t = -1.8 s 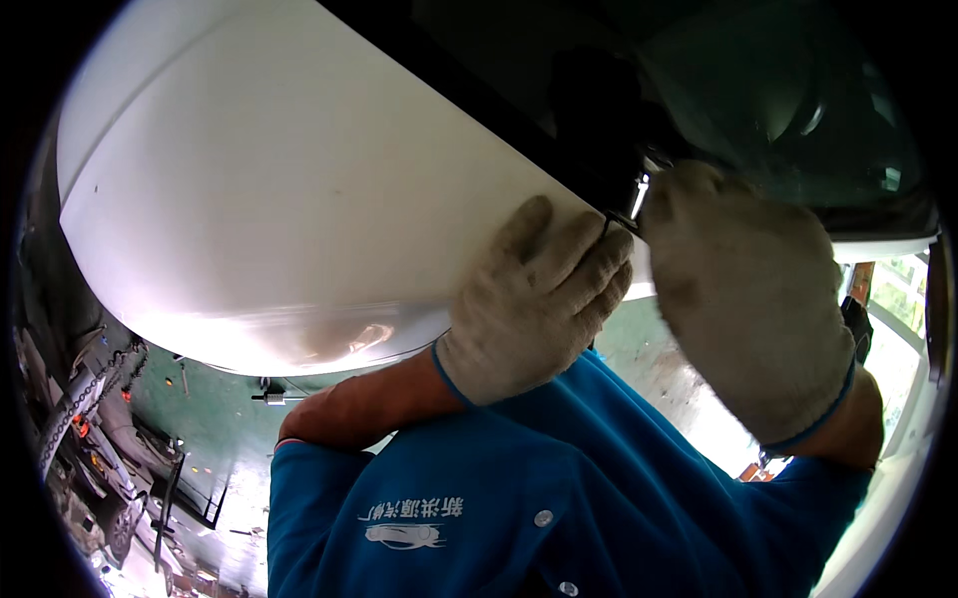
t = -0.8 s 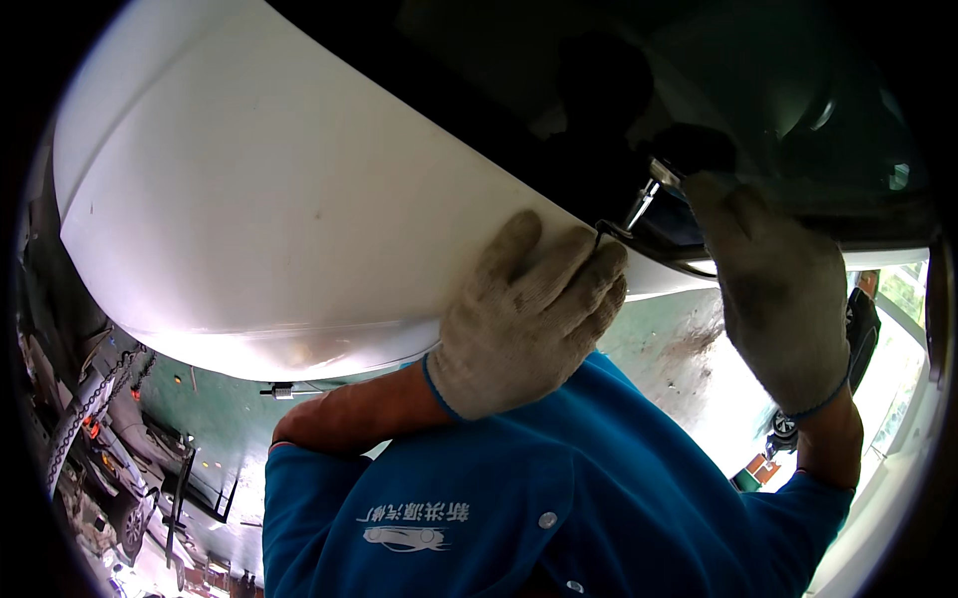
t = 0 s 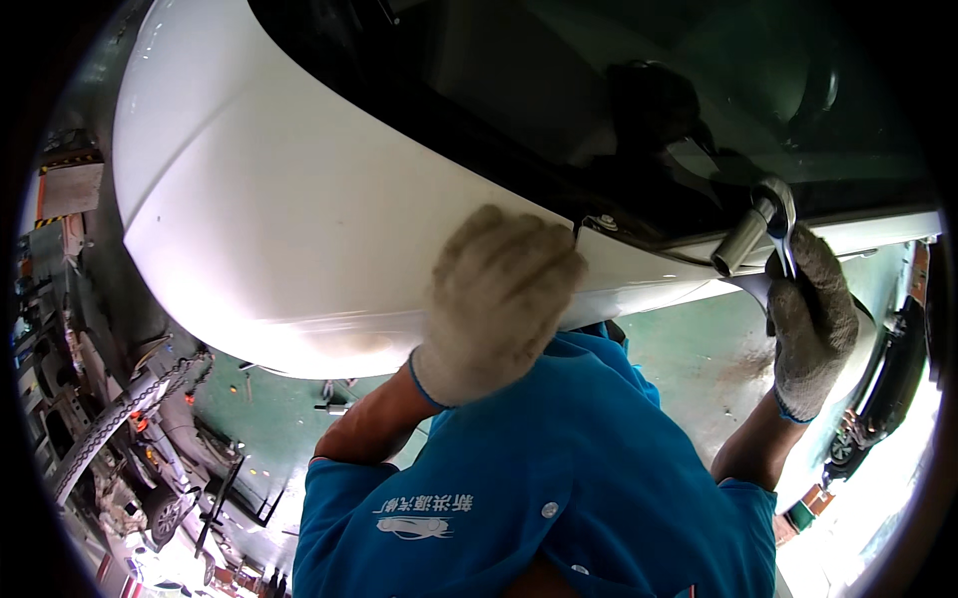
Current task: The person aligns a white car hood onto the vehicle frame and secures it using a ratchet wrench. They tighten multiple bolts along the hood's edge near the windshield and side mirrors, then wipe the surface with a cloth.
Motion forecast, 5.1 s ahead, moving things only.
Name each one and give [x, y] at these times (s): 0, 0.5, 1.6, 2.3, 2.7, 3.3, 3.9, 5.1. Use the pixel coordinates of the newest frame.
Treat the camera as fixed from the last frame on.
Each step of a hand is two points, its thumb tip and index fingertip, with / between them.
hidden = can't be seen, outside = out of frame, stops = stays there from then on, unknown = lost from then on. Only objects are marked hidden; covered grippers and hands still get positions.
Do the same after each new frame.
chrome ratchet wrench with socket: [780, 239] [719, 199] [645, 171] [633, 170] [625, 170] [659, 180] [644, 173] [737, 294]
left hand: [568, 282]/[577, 256] [582, 179]/[593, 140] [590, 176]/[585, 131] [584, 190]/[583, 154] [588, 180]/[587, 137] [599, 188]/[590, 134] [595, 190]/[601, 131] [574, 200]/[552, 186]
right hand: [776, 289]/[794, 236] [737, 254]/[744, 211] [696, 268]/[700, 227] [678, 189]/[654, 158] [702, 216]/[695, 182] [721, 250]/[726, 216] [749, 233]/[703, 165] [725, 306]/[706, 248]

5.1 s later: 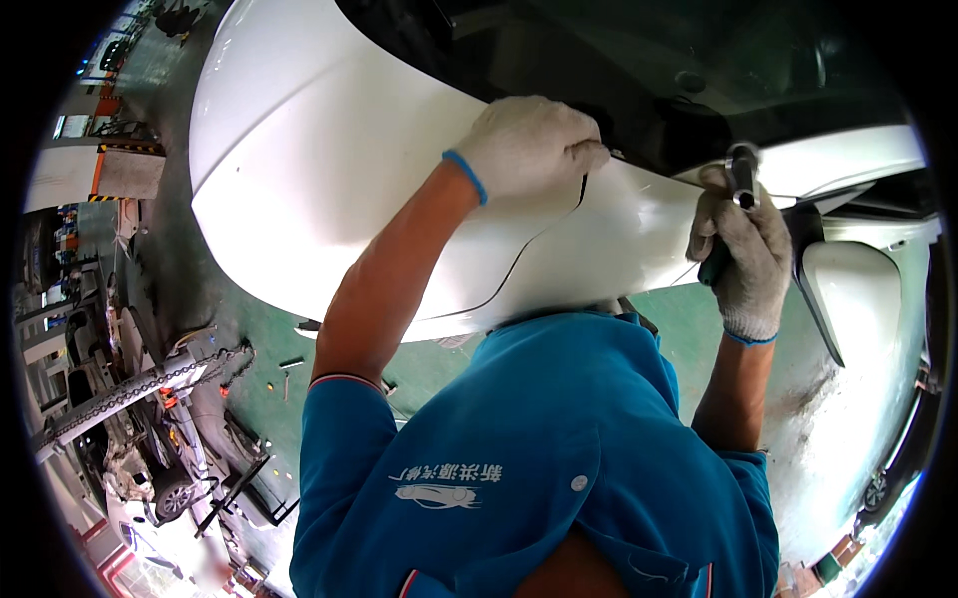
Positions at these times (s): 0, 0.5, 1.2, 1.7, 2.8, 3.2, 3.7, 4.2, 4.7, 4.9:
chrome ratchet wrench with socket: [738, 202] [702, 315] [686, 387] [683, 397] [733, 375] [702, 310] [632, 193] [622, 184] [607, 166] [616, 184]
left hand: [595, 152]/[578, 149] [608, 144]/[594, 136] [593, 113]/[546, 126] [615, 133]/[572, 137] [477, 140]/[468, 121] [559, 181]/[557, 158] [588, 136]/[567, 133] [586, 129]/[575, 127] stops
right hand: [727, 207]/[704, 170] [689, 320]/[676, 298] [678, 395]/[674, 398] [677, 405]/[672, 407] [708, 374]/[702, 353] [658, 302]/[654, 263] [634, 192]/[626, 147] [618, 187]/[625, 141] [608, 176]/[618, 134] [614, 189]/[624, 140]

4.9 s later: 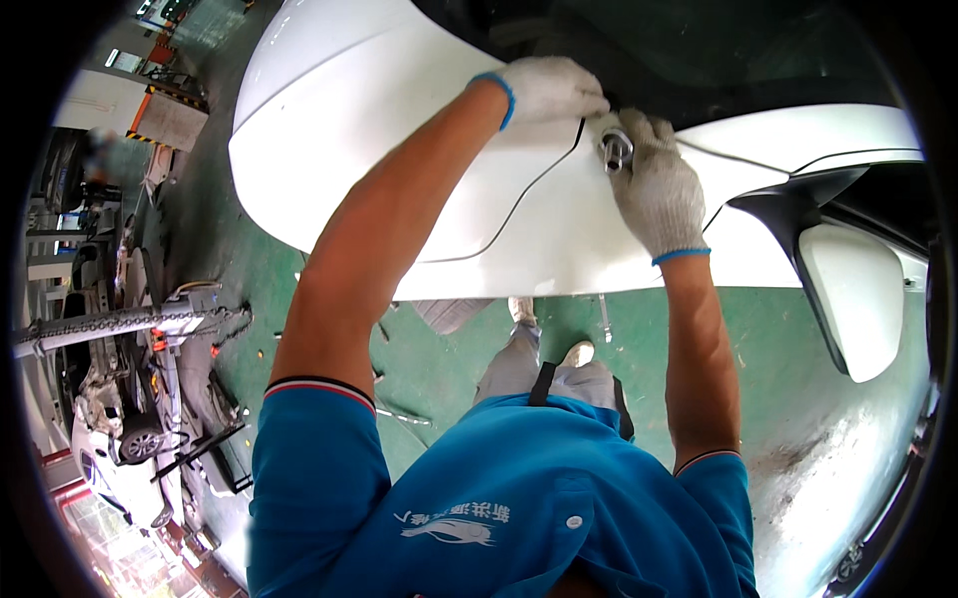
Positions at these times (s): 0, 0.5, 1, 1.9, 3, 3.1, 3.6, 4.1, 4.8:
chrome ratchet wrench with socket: [617, 151] [645, 232] [774, 208] [676, 162] [658, 348] [660, 343] [655, 353] [635, 364] [613, 365]
left hand: [594, 106]/[590, 106] [588, 106]/[576, 108] [584, 104]/[566, 111] [555, 103]/[543, 107] [682, 135]/[656, 109] [703, 118]/[674, 102] [709, 100]/[680, 97] [687, 89]/[650, 91] [723, 95]/[682, 96]
right hand: [615, 155]/[626, 113] [639, 198]/[645, 166] [743, 162]/[726, 185] [649, 145]/[645, 160] [644, 337]/[644, 347] [647, 334]/[647, 346] [641, 351]/[648, 357] [632, 370]/[637, 370] [605, 369]/[614, 373]

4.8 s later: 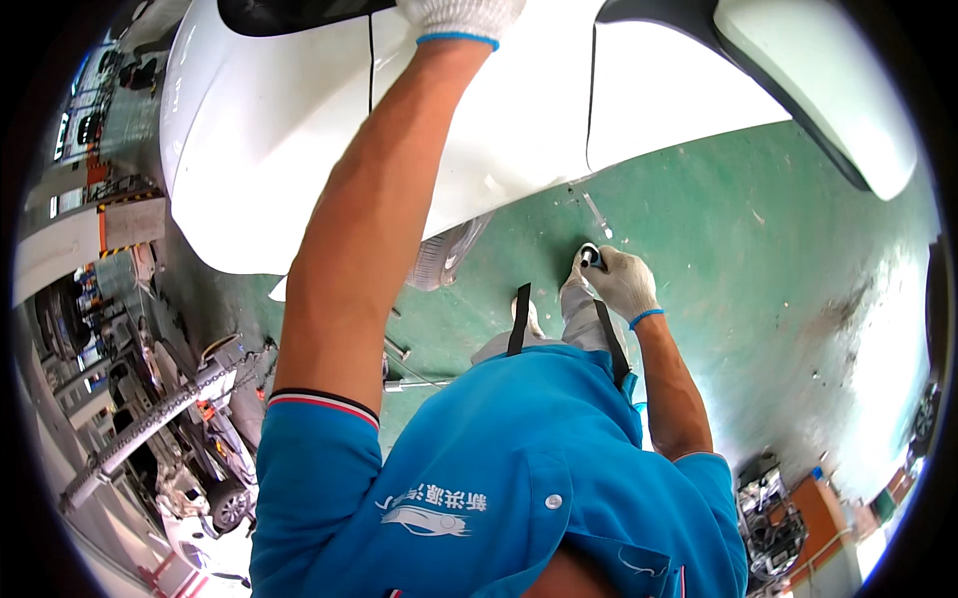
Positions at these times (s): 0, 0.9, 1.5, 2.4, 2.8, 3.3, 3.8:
chrome ratchet wrench with socket: [594, 260] [560, 303] [552, 288] [528, 296] [545, 297] [569, 292] [564, 272]
right hand: [586, 267]/[601, 268] [556, 310]/[566, 309] [547, 297]/[559, 297] [527, 304]/[538, 304] [544, 304]/[553, 306] [567, 301]/[575, 302] [565, 282]/[573, 283]

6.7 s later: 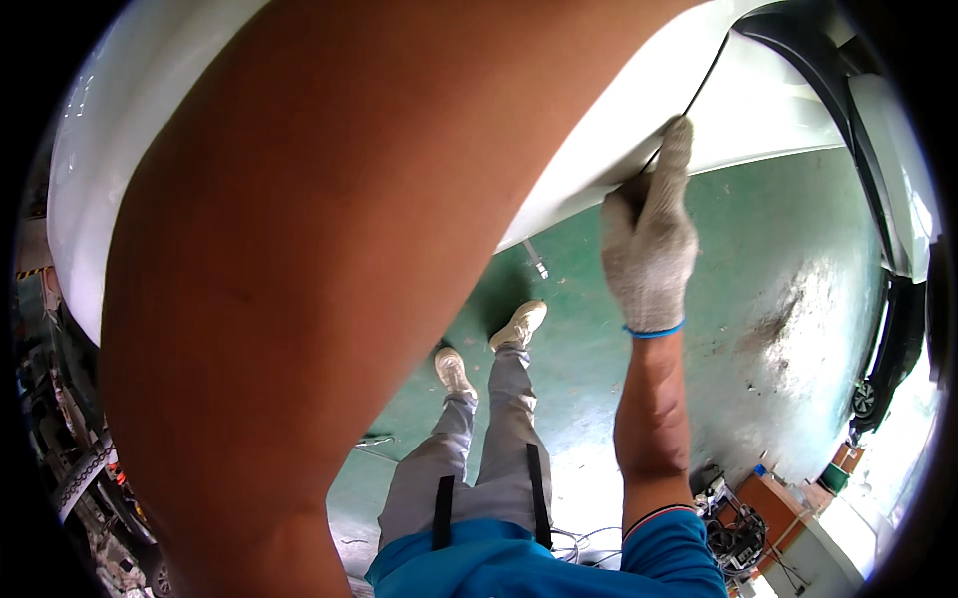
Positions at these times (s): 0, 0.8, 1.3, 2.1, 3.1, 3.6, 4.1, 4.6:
white car door with side mirror: [786, 105] [786, 105] [786, 105] [786, 105] [622, 111] [696, 142] [770, 256] [827, 285]
left hand: outside [763, 26]/outside unknown
right hand: [626, 199]/[681, 125] [615, 215]/[665, 150] [564, 365]/[570, 334] [846, 200]/[854, 188] [850, 157]/[849, 147] [860, 282]/[862, 274] [773, 354]/[775, 341] [591, 163]/[580, 111]

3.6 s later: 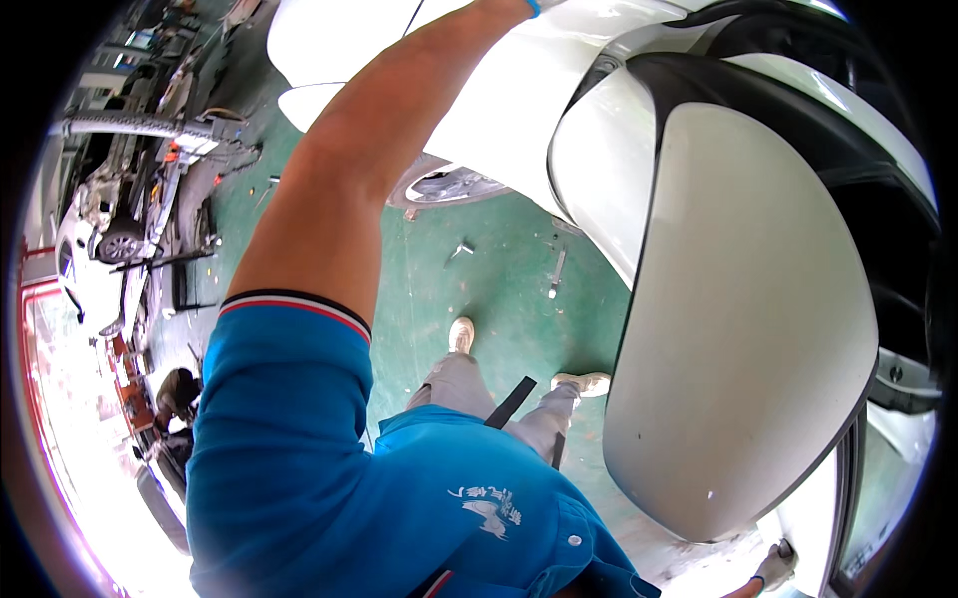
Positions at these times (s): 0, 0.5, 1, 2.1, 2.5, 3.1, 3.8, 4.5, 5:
white car door with side mirror: [748, 314] [708, 417] [653, 341] stops
right hand: [778, 547]/[786, 543] [636, 496]/[648, 489] [547, 156]/[577, 135] [552, 169]/[585, 145] [548, 169]/[572, 148] [545, 160]/[577, 149] [542, 148]/[576, 142] [543, 164]/[588, 155] [563, 402]/[572, 398]

